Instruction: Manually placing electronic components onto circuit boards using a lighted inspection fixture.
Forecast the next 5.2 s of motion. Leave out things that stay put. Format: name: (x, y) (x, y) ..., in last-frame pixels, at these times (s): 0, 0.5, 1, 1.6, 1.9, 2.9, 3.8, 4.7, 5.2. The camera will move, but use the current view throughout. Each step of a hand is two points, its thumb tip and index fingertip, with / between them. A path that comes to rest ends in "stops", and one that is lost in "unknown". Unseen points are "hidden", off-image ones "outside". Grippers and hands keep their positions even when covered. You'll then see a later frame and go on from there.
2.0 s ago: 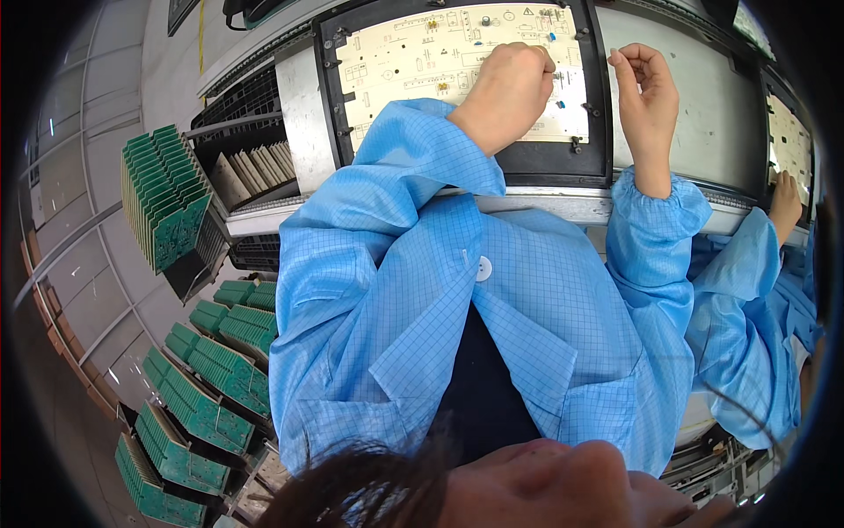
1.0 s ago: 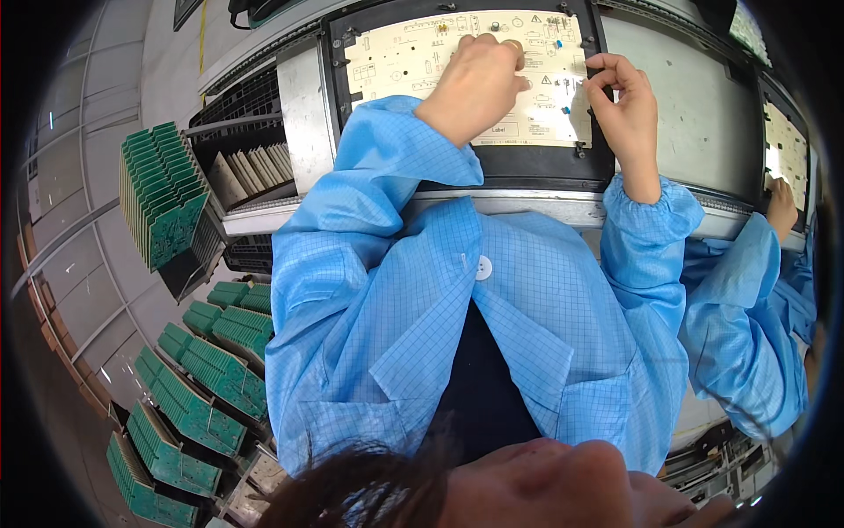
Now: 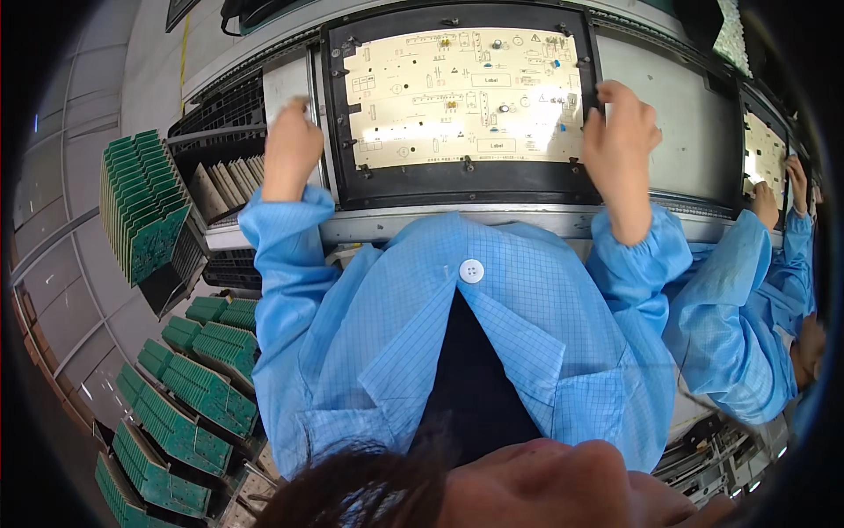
black carrier with cream circuit board: (462, 100) (575, 98) (664, 117) stops
black carrier tray: hidden hidden (279, 406) (302, 416) (296, 405) (371, 132) (421, 108) stops
cream circuit board with green back: hidden hidden hidden hidden hidden hidden (161, 245) (266, 144) (417, 89)
left hand: (305, 115)/(308, 93) (422, 103)/(443, 75) (280, 301)/(251, 307) (341, 410)/(345, 416) (325, 433)/(333, 425) (275, 166)/(275, 178) (148, 221)/(138, 269) (149, 248)/(143, 222) (279, 87)/(270, 57)
right hand: (603, 113)/(602, 86) (498, 166)/(480, 138) (346, 223)/(335, 222) (315, 370)/(302, 355) (311, 339)/(288, 331) (515, 160)/(514, 109) (558, 99)/(562, 69) (526, 96)/(518, 13) (516, 57)/outside

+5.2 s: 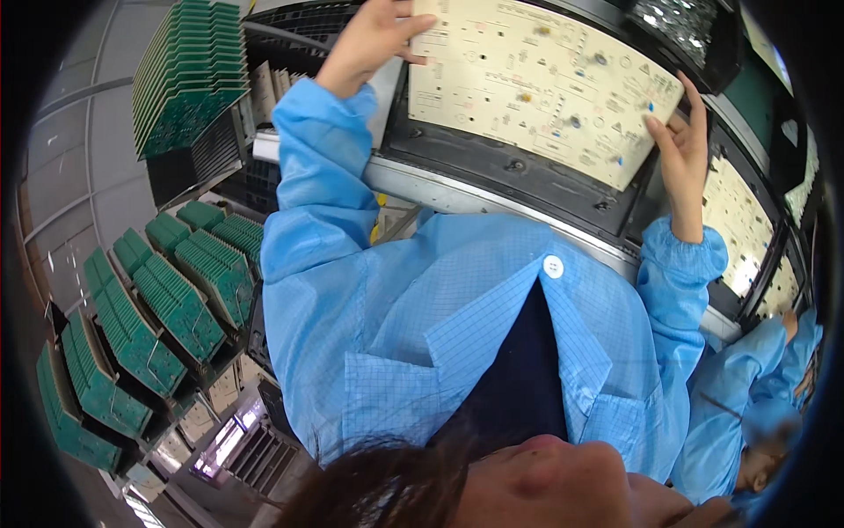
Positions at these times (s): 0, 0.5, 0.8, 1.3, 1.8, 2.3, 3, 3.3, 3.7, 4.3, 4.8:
black carrier tray: (527, 139) (527, 139) (527, 139) (527, 139) (527, 139) (527, 139) (527, 139) (527, 139) (527, 139) (527, 139) (547, 103)
left hand: (438, 19)/outside (443, 29)/outside (470, 48)/(481, 21) (463, 1)/outside (437, 18)/outside (424, 38)/(433, 21) (424, 98)/(425, 85) (422, 118)/(428, 99) (416, 134)/(423, 122) (431, 99)/(458, 82) (404, 81)/(405, 66)
right hand: (652, 117)/(676, 76) (653, 118)/(673, 81) (674, 102)/(679, 82) (654, 80)/(665, 91) (564, 29)/(561, 18) (664, 111)/(655, 88) (644, 178)/(650, 170) (638, 187)/(645, 174) (618, 195)/(627, 185) (543, 145)/(553, 131) (664, 120)/(664, 111)

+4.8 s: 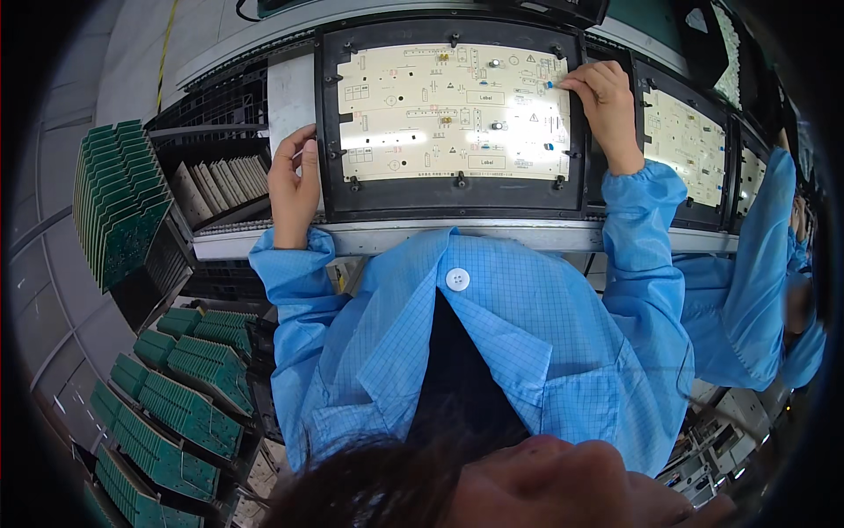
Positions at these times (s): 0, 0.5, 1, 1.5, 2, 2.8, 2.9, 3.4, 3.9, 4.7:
black carrier tray: (454, 116) (414, 116) (434, 122) stops
cream circuit board with green back: (454, 112) (414, 112) (434, 116) stops
left hand: (315, 145)/(312, 128) (290, 166)/(268, 141) (250, 174)/(241, 160) (251, 168)/(246, 155) (289, 136)/(285, 118) (465, 85)/(459, 79) (485, 68)/(476, 61) (498, 55)/(497, 50) (503, 58)/(502, 59) (482, 71)/(477, 63)
right hand: (573, 85)/(571, 75) (560, 51)/(563, 36) outside (486, 57)/(480, 49) (531, 72)/(519, 67) outside outside (572, 28)/(564, 17) (562, 68)/(549, 56) (540, 54)/(544, 32)

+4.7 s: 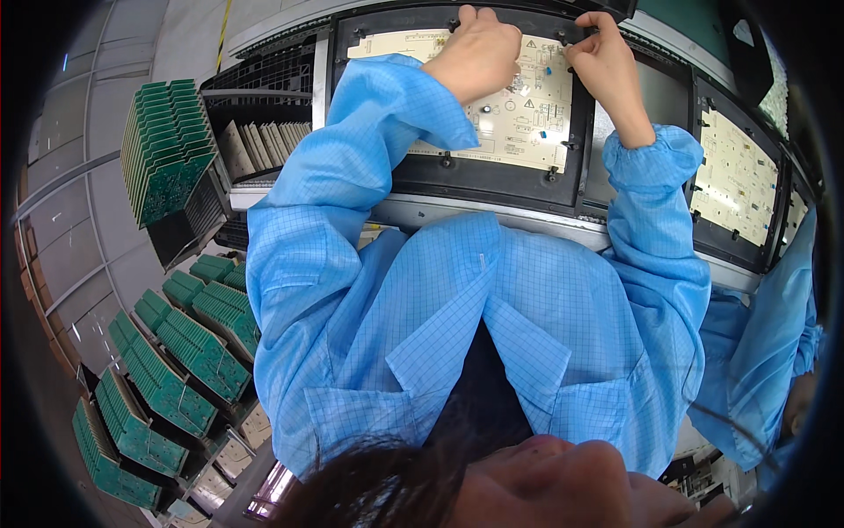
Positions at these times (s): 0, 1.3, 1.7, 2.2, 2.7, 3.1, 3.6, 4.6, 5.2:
left hand: (511, 56)/(506, 48) (520, 26)/(522, 26) (543, 38)/(543, 36) (550, 42)/(546, 43) (530, 68)/(517, 61) (532, 72)/(526, 64) (525, 81)/(526, 76) (559, 108)/(558, 102) (562, 115)/(565, 112)
right hand: (574, 44)/(580, 22) (564, 61)/(567, 45) (566, 77)/(567, 71) (590, 63)/(590, 55) (597, 55)/(598, 39) (589, 47)/(599, 31) (594, 55)/(598, 39) (628, 85)/(624, 74) (624, 90)/(622, 83)

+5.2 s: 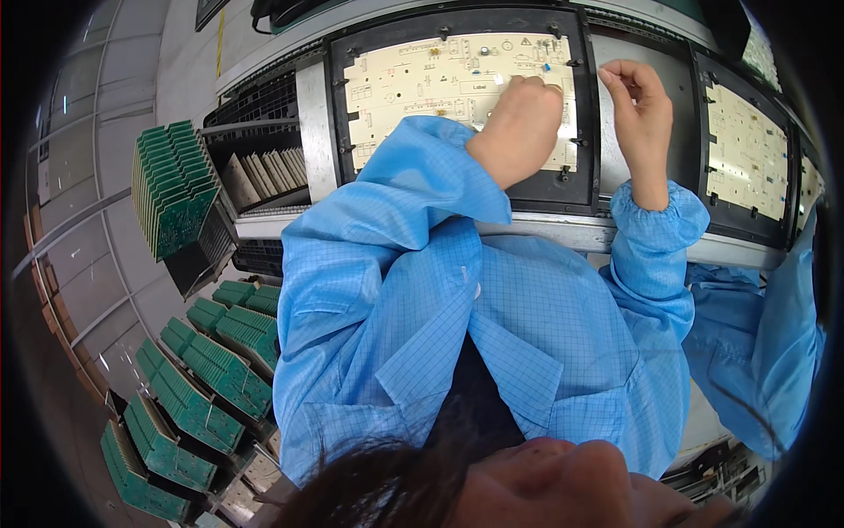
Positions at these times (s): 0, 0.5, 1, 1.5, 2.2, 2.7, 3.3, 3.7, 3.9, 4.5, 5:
black carrier tray: (462, 108) (462, 108) (462, 108) (462, 108) (462, 108) (462, 108) (462, 108) (491, 111) (484, 104) (538, 119) (667, 128)
cream circuit board with green back: (462, 102) (462, 102) (462, 102) (462, 102) (462, 102) (462, 102) (462, 102) (491, 106) (483, 99) (540, 113) (667, 128)
left hand: (546, 111)/(549, 107) (519, 88)/(513, 77) (507, 67)/(509, 61) (510, 94)/(515, 89) (553, 113)/(554, 107) (509, 81)/(511, 74) outside (338, 65)/(347, 37) (333, 141)/(348, 117) (396, 128)/(413, 109) (426, 125)/(429, 91)
right hand: (608, 73)/(605, 65) (574, 102)/(579, 92) (572, 101)/(580, 89) (540, 89)/(537, 82) (625, 93)/(625, 85) (594, 106)/(595, 100) (597, 106)/(601, 87) (602, 112)/(601, 92) (595, 116)/(591, 96) (578, 206)/(583, 188) (451, 170)/(433, 157)

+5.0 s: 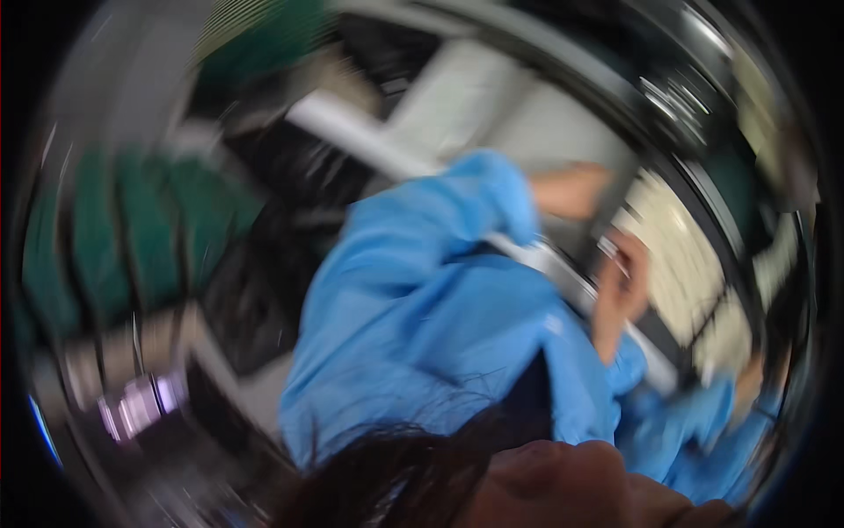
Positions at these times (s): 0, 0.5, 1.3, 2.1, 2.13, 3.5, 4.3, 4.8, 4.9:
black carrier tray: (251, 304) (269, 339) (301, 320) (579, 177) (580, 176) (596, 190) stops
cream circuit board with green back: hidden hidden hidden (275, 50) (275, 50) (275, 50) (250, 59) (466, 76) (559, 128)
left hand: (587, 197)/(604, 178) (290, 344)/(270, 363) (246, 377)/(268, 386) (436, 117)/(407, 139) (437, 117)/(408, 140) (327, 57)/(261, 82) (285, 33)/(248, 52) (342, 62)/(322, 30) (439, 46)/(438, 18)
right hand: (615, 253)/(616, 238) (412, 269)/(400, 255) (367, 278)/(349, 241) (631, 246)/(645, 216) (631, 246)/(646, 216) (689, 299)/(708, 287) (684, 293)/(697, 276) (702, 287)/(717, 264) (707, 276)/(731, 248)

